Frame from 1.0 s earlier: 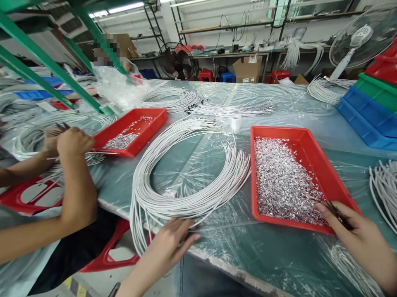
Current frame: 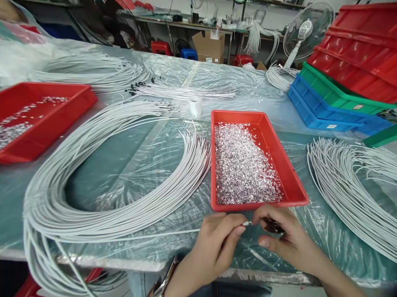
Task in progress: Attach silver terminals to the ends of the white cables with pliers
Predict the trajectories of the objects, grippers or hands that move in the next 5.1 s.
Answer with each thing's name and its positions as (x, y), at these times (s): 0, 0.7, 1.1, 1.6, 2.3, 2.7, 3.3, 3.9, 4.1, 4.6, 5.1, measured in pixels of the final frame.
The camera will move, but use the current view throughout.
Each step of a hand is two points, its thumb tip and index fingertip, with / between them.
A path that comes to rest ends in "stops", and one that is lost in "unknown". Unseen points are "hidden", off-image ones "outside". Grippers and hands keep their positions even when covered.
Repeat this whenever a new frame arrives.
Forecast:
small dark metal snips: (272, 225) (259, 224) (258, 227) (258, 228) (255, 227) (257, 229) (257, 230) (273, 226) (276, 237) (272, 237) (270, 236)
thin white cable: (167, 233) (178, 229) (180, 228) (179, 228) (183, 227) (184, 226) (187, 224) (186, 224) stops
left hand: (242, 226)/(250, 228) (239, 226)/(243, 240) (246, 235)/(250, 230) (236, 226)/(240, 235) (240, 232)/(243, 235) (242, 234)/(246, 237) (241, 233)/(244, 239) (243, 231)/(246, 235) (245, 232)/(247, 235) stops
right hand: (254, 239)/(255, 229) (252, 230)/(248, 224) (249, 235)/(246, 227) (249, 234)/(245, 226) (248, 232)/(243, 226) (249, 238)/(241, 229) (248, 242)/(240, 231) (254, 245)/(251, 221) (254, 236)/(249, 229) (256, 236)/(254, 234) (262, 228)/(254, 231)

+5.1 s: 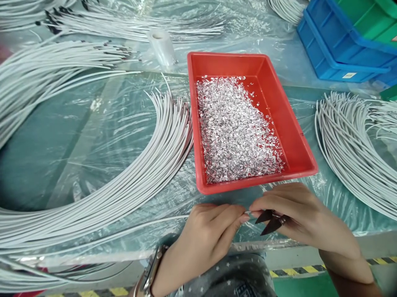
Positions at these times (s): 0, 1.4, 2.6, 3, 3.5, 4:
small dark metal snips: (274, 219) (275, 220) (276, 210) (276, 212) (277, 215) (279, 206)
thin white cable: (163, 219) (169, 219) (170, 216) (170, 215) (173, 213) (175, 211)
left hand: (241, 218)/(248, 218) (248, 230)/(248, 238) (242, 229)/(251, 226) (238, 225)/(249, 224) (239, 226)/(251, 226) (243, 230)/(254, 226)
right hand: (263, 210)/(254, 214) (267, 229)/(262, 233) (251, 222)/(256, 226) (252, 221)/(259, 223) (253, 224)/(258, 226) (256, 210)/(262, 215)

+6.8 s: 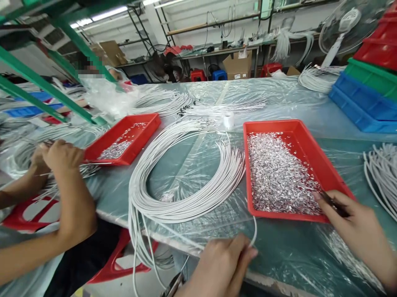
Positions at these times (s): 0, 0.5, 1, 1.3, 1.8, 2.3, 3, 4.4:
small dark metal snips: (335, 205) (329, 228) (330, 234) (336, 237) (318, 224) (311, 229) (306, 228) (303, 229)
thin white cable: (189, 241) (204, 247) (222, 253) (233, 237) (235, 228) (232, 228) (236, 222) hidden
right hand: (314, 199)/(321, 204) (305, 219)/(291, 220) (302, 232)/(298, 236) (306, 232)/(303, 240) (311, 223)/(298, 215) (299, 228)/(293, 227) (301, 228)/(287, 225) (296, 236)/(286, 221)

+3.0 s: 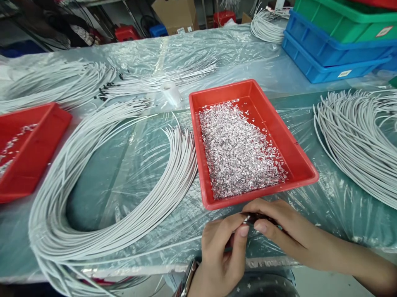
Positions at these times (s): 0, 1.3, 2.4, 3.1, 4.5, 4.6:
small dark metal snips: (259, 219) (257, 217) (285, 220) (280, 208) (269, 206) (268, 208)
thin white cable: (172, 244) hidden (182, 237) (185, 236) (179, 240) (178, 242)
right hand: (253, 221)/(239, 220) (249, 230)/(239, 213) (266, 224)/(264, 224) (260, 221)/(273, 223) (258, 227)/(265, 227) (257, 229)/(264, 228)

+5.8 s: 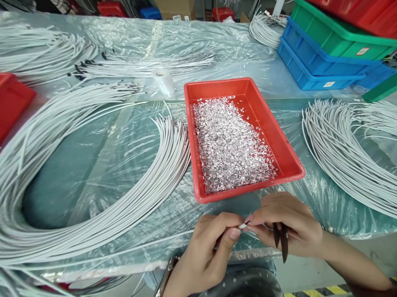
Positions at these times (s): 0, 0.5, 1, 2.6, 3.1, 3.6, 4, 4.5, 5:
small dark metal snips: (281, 236) (281, 246) (281, 250) hidden hidden hidden (281, 184) (269, 200) (253, 207)
thin white cable: (164, 238) (165, 235) (166, 230) outside hidden hidden hidden hidden hidden
thin white cable: hidden hidden hidden hidden outside (85, 291) outside (135, 249) (145, 235)
left hand: (237, 231)/(245, 233) (237, 227)/(245, 227) (234, 226)/(246, 224) (175, 272)/(176, 267) (93, 261)/(87, 252) (177, 256)/(173, 259) (114, 260)/(119, 236) (227, 214)/(234, 200) (229, 214)/(236, 199)

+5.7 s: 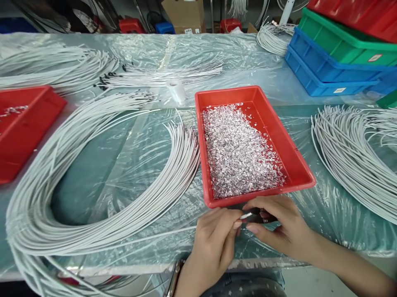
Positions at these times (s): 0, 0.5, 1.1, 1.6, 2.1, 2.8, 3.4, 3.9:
small dark metal snips: (261, 216) (259, 216) (260, 218) (261, 220) (275, 215) (266, 230) (266, 224) (269, 216)
thin white cable: (170, 232) (171, 231) (173, 230) (176, 229) (170, 228) (172, 230) (177, 230) (180, 228)
left hand: (236, 221)/(245, 225) (235, 223)/(248, 223) (236, 224)/(247, 222) (238, 225)/(247, 226) (232, 220)/(241, 220) (240, 224)/(243, 237) (244, 225)/(249, 232) (243, 227)/(251, 229)
right hand: (248, 225)/(246, 216) (246, 224)/(246, 216) (245, 226)/(245, 223) (242, 227)/(244, 224) (248, 224)/(246, 211) (265, 217)/(250, 223) (259, 225)/(256, 224) (254, 222)/(261, 227)

